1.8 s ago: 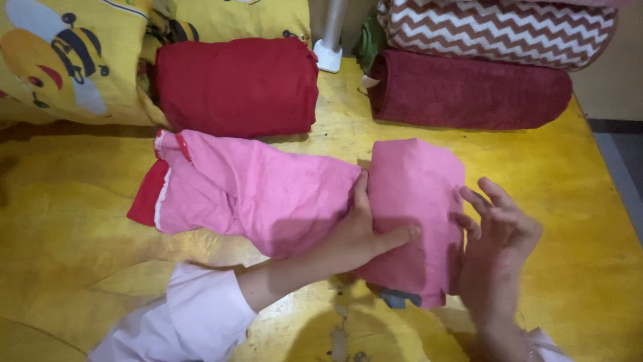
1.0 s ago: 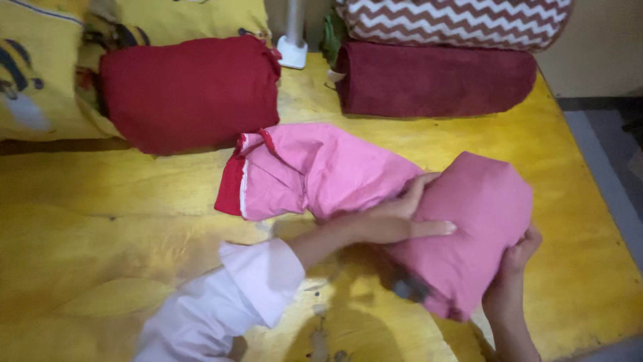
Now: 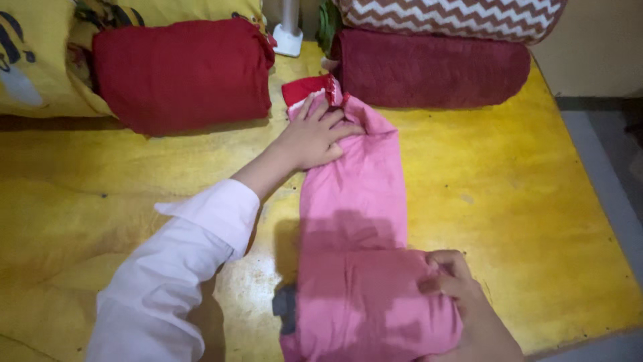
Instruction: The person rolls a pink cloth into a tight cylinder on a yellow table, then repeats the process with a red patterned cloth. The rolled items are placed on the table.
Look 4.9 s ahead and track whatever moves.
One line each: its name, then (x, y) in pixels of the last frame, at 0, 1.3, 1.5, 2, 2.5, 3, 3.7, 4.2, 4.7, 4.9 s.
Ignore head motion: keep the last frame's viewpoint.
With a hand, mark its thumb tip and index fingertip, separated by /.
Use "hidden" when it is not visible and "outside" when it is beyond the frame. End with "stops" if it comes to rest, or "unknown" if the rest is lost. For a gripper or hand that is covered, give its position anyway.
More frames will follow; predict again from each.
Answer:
pink cloth with red trim: (357, 251) (290, 258) (320, 248) (319, 248) (309, 249) (317, 254) (301, 247) (324, 240) (346, 230) (344, 227)
left hand: (337, 151)/(357, 130) (217, 255)/(220, 218) (242, 234)/(255, 200) (252, 221)/(261, 193) (253, 200)/(251, 202) (230, 199)/(233, 217) (245, 229)/(230, 197) (239, 265)/(269, 183) (282, 223)/(279, 188) (290, 216)/(280, 185)
right hand: (419, 359)/(420, 293) (311, 184)/(310, 154) (376, 188)/(386, 160) (286, 212)/(282, 193) (259, 164)/(268, 177) (342, 346)/(338, 304) (294, 323)/(322, 306) (353, 305)/(348, 274) (369, 289)/(373, 268) (382, 317)/(394, 300)

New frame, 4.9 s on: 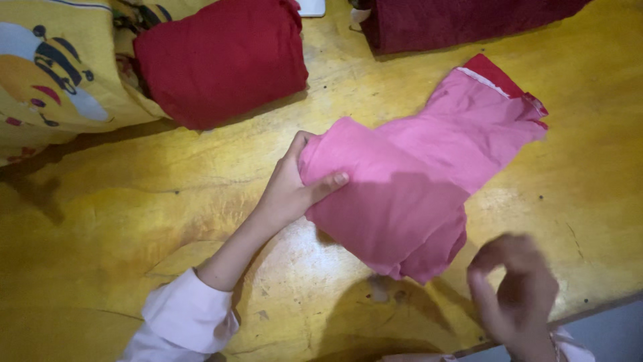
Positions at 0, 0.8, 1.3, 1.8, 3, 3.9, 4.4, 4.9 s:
pink cloth with red trim: (407, 181) (411, 175) (424, 173) (426, 170) (469, 124) (520, 68) (527, 59) (515, 73)
left hand: (349, 179)/(328, 148) (359, 170)/(331, 146) (386, 169)/(360, 136) (408, 153)/(377, 122) (434, 144)/(413, 62) (492, 102)/(458, 11) (501, 74)/(484, 19) (493, 28)/(473, 17)
right hand: (464, 268)/(477, 250) (416, 241)/(416, 230) (541, 147)/(525, 154) (437, 126)/(437, 117) (479, 181)/(527, 122) (627, 82)/(564, 58) (570, 74)/(618, 46) (577, 65)/(581, 82)

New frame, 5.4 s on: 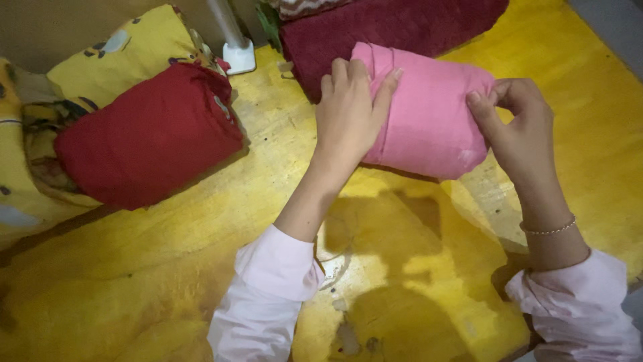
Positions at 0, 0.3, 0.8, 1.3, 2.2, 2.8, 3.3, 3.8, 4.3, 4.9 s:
pink cloth with red trim: (424, 111) (420, 115) (420, 122) (418, 123) (420, 122) (419, 120) (421, 117) (315, 126) (283, 123) (255, 140)
left hand: (391, 77)/(361, 77) (378, 75)/(366, 77) (397, 67)/(361, 67) (371, 59)/(369, 60) (373, 110)/(366, 115) (378, 157)/(353, 144) (411, 173)/(355, 97) (319, 178)/(237, 130) (280, 184)/(237, 145) (126, 211)/(67, 210)
right hand: (477, 96)/(488, 104) (478, 98)/(482, 113) (483, 86)/(477, 103) (489, 93)/(487, 113) (476, 136)/(485, 155) (463, 150)/(485, 143) (466, 154)/(479, 114) (356, 164)/(348, 143) (317, 157)/(320, 102) (80, 175)/(72, 113)

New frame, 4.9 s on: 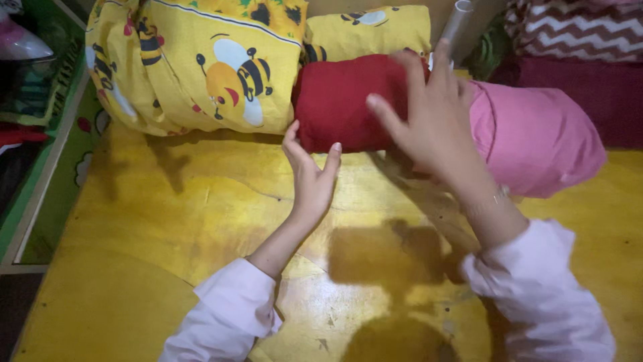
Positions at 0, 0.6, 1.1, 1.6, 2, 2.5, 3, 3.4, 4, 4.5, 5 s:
red cloth with gold pattern: (360, 103) (350, 149) (338, 220) (327, 254) (371, 285) (389, 307) (359, 291) (353, 287) (361, 277) (402, 280) (429, 286)
left hand: (338, 146)/(296, 123) (308, 175)/(285, 139) (256, 221)/(262, 173) (303, 275)/(251, 210) (383, 255)/(443, 236) (386, 252)/(381, 227) (297, 216)/(288, 200) (273, 216)/(263, 200) outside/(513, 313) (528, 355)/(536, 290) (527, 340)/(534, 275)
right hand: (369, 103)/(395, 56) (414, 132)/(380, 147) (429, 318)/(397, 306) (386, 302)/(362, 230) outside/(408, 329) outside/(485, 347) outside (564, 358)/(529, 321) outside/(557, 349) outside outside

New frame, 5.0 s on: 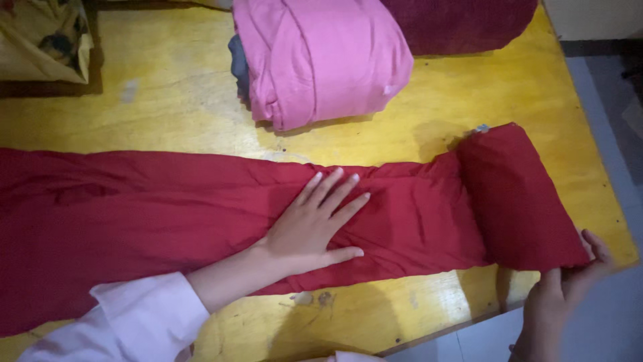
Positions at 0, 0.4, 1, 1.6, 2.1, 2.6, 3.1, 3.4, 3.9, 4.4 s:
red cloth with gold pattern: (301, 223) (302, 216) (301, 213) (300, 210) (336, 194) (342, 198) (346, 196) (345, 195) (348, 195) (343, 192)
left hand: (362, 253)/(365, 192) (353, 242)/(355, 182) (305, 239)/(305, 178) (346, 238)/(359, 178) (494, 173)/(445, 132) (489, 196)/(472, 142) (492, 196)/(474, 146) (497, 172)/(463, 134) (502, 150)/(445, 122) (503, 148)/(434, 108)
right hand: (547, 247)/(585, 236) (532, 241)/(564, 213) (538, 202)/(558, 180) (515, 198)/(535, 170) (524, 208)/(555, 178) (497, 199)/(563, 171) (529, 192)/(581, 177) (497, 200)/(554, 182) (477, 210)/(501, 196) (479, 213)/(559, 196)

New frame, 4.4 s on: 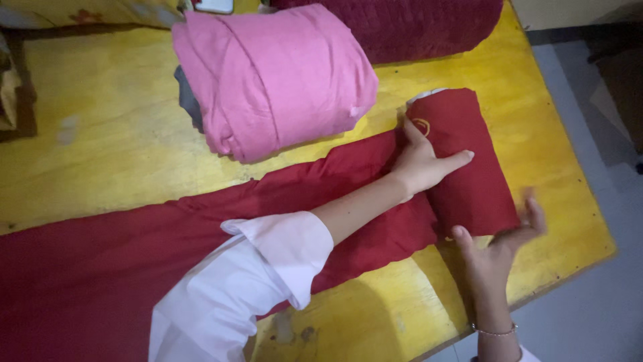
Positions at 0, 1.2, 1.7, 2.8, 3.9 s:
red cloth with gold pattern: (316, 211) (274, 235) (288, 230) (304, 234) (287, 226)
left hand: (471, 157)/(403, 117) (451, 200)/(458, 149) (464, 212)/(449, 161) (448, 190)/(403, 118) (439, 190)/(406, 115)
right hand: (453, 225)/(528, 204) (423, 252)/(441, 219) (445, 246)/(498, 207) (432, 268)/(516, 226) (428, 235)/(501, 218)

